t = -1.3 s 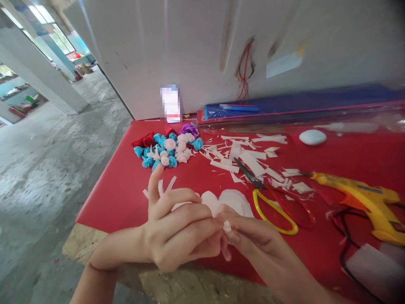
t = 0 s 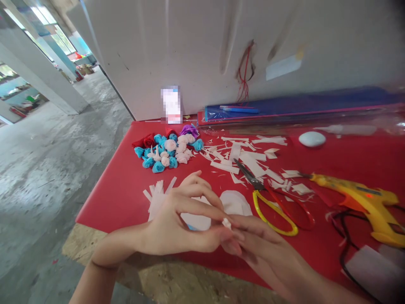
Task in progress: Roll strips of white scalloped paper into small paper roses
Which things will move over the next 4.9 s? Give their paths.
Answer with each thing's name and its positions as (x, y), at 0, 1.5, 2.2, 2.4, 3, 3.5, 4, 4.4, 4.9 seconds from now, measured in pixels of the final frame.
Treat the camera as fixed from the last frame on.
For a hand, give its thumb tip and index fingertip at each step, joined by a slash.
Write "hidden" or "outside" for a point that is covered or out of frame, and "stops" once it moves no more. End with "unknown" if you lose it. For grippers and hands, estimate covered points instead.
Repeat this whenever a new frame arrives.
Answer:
small rolled white paper rosebud: (227, 224) (236, 228) (230, 231) (229, 223) hidden hidden hidden (210, 211) (245, 204)
white paper petal: hidden hidden hidden hidden hidden hidden (194, 194) (200, 187) (231, 199)
left hand: (234, 225)/(233, 230) (244, 238)/(240, 235) (244, 243)/(241, 240) (236, 234)/(244, 223) (197, 191)/(201, 196) (195, 199)/(197, 202) (194, 190)/(192, 194) (195, 185)/(193, 188) (222, 198)/(225, 202)
right hand: (228, 227)/(225, 247) (227, 223)/(223, 247) (233, 227)/(229, 249) (229, 219)/(234, 250) (223, 202)/(224, 219) (225, 232)/(220, 248) (225, 231)/(222, 249) (212, 213)/(216, 236) (240, 207)/(253, 233)

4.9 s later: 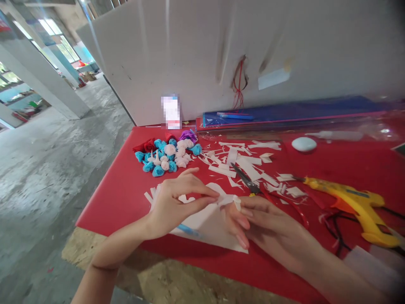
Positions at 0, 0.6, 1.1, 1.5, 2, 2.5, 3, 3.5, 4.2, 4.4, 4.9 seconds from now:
small rolled white paper rosebud: (237, 203) (234, 214) (238, 195) (226, 190) hidden hidden hidden hidden hidden hidden hidden
white paper petal: (226, 200) (228, 211) (218, 197) (216, 191) (192, 199) (190, 196) (193, 200) stops
left hand: (217, 199)/(221, 202) (226, 218)/(235, 205) (223, 207)/(218, 198) (219, 197)/(212, 195) (192, 196)/(191, 199) (189, 195)/(190, 198) (192, 197)/(192, 201) (191, 195)/(196, 197) (191, 194)/(196, 201) (189, 190)/(195, 197) (188, 189)/(195, 193)
right hand: (233, 206)/(246, 230) (235, 216)/(248, 243) (236, 199)/(233, 215) (232, 197)/(223, 203) (213, 216)/(217, 234) (210, 221)/(210, 233) (213, 228)/(211, 235) (216, 236)/(212, 237) (217, 232)/(212, 236) (215, 228)/(211, 229) (212, 223)/(209, 231)

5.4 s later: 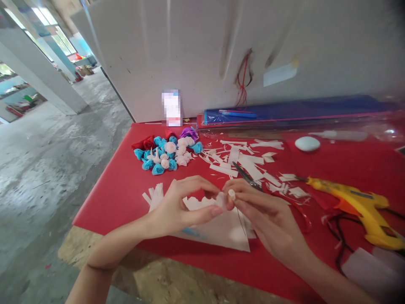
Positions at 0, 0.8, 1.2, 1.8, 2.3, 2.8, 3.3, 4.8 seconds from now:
small rolled white paper rosebud: (232, 195) (237, 205) (229, 207) (232, 217) (228, 218) (232, 206) (231, 203) (224, 200)
white paper petal: (221, 200) (229, 198) (225, 206) (234, 220) (228, 219) (232, 206) (225, 199) (229, 198)
left hand: (221, 206)/(222, 199) (210, 191)/(223, 197) (231, 215)/(235, 212) (237, 224)/(234, 226) (232, 225)/(232, 225) (234, 212)/(239, 209) (229, 206)/(225, 187) (228, 204)/(235, 201)
right hand: (233, 200)/(231, 215) (234, 209)/(236, 238) (230, 214)/(234, 240) (234, 226)/(251, 252) (223, 222)/(223, 248) (233, 212)/(228, 219) (232, 207)/(229, 219) (233, 199)/(225, 193)

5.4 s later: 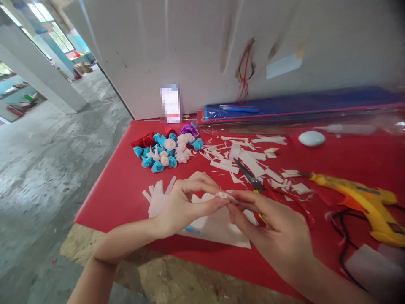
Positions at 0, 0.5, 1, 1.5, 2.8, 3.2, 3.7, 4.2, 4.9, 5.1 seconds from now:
small rolled white paper rosebud: (223, 195) (235, 202) (228, 212) (223, 207) (224, 212) (221, 216) (218, 217) (221, 221) (211, 225) (213, 226)
white paper petal: (228, 197) (234, 201) (231, 209) (227, 210) (228, 215) (226, 220) (224, 220) (227, 226) (220, 231) (220, 231)
left hand: (227, 201)/(230, 199) (220, 191)/(225, 189) (232, 213)/(230, 208) (230, 210)/(228, 212) (233, 224)/(228, 222) (235, 227)/(222, 222) (236, 232)/(219, 222) (237, 233)/(222, 227) (222, 233)/(219, 229) (227, 234)/(221, 229)
right hand: (231, 198)/(228, 200) (238, 205)/(235, 209) (226, 211)/(228, 221) (220, 223)/(225, 215) (224, 217)/(231, 233) (221, 224)/(225, 231) (221, 223)/(223, 234) (223, 230)/(224, 236) (219, 227)/(221, 235) (227, 222)/(227, 234)

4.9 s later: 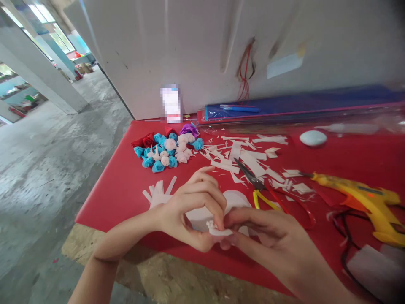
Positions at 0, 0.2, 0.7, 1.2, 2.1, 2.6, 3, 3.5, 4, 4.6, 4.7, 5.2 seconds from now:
small rolled white paper rosebud: (211, 225) (213, 226) (219, 224) (220, 222) (225, 242) (229, 234) (223, 234) (227, 235) (220, 239) (218, 248) stops
white paper petal: (220, 231) (220, 231) (225, 227) (224, 224) hidden hidden hidden hidden hidden hidden hidden hidden
left hand: (222, 233)/(219, 229) (227, 234)/(221, 229) (234, 230)/(224, 221) (232, 225)/(225, 222) (235, 244)/(229, 240) (238, 240)/(228, 228) (239, 245)/(228, 232) (238, 248)/(220, 229) (221, 230)/(218, 233) (216, 245)/(213, 248) (214, 243)/(212, 248) (214, 240)/(212, 248)
right hand: (219, 228)/(221, 235) (227, 222)/(227, 234) (237, 230)/(224, 233) (239, 222)/(229, 228) (225, 245)/(229, 244) (237, 224)/(236, 238) (248, 225)/(235, 241) (234, 230)/(227, 238) (223, 230)/(224, 243) (219, 242)/(222, 255) stops

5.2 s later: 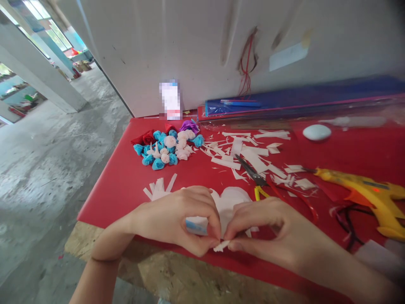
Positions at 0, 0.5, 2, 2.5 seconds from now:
small rolled white paper rosebud: (220, 247) (227, 239) (227, 248) (232, 237)
left hand: (215, 238)/(213, 245) (220, 232)/(218, 232) (223, 242)/(222, 242) (234, 248)/(228, 233)
right hand: (223, 239)/(225, 251) (239, 223)/(235, 239) (230, 236)/(232, 250) (259, 228)/(240, 237)

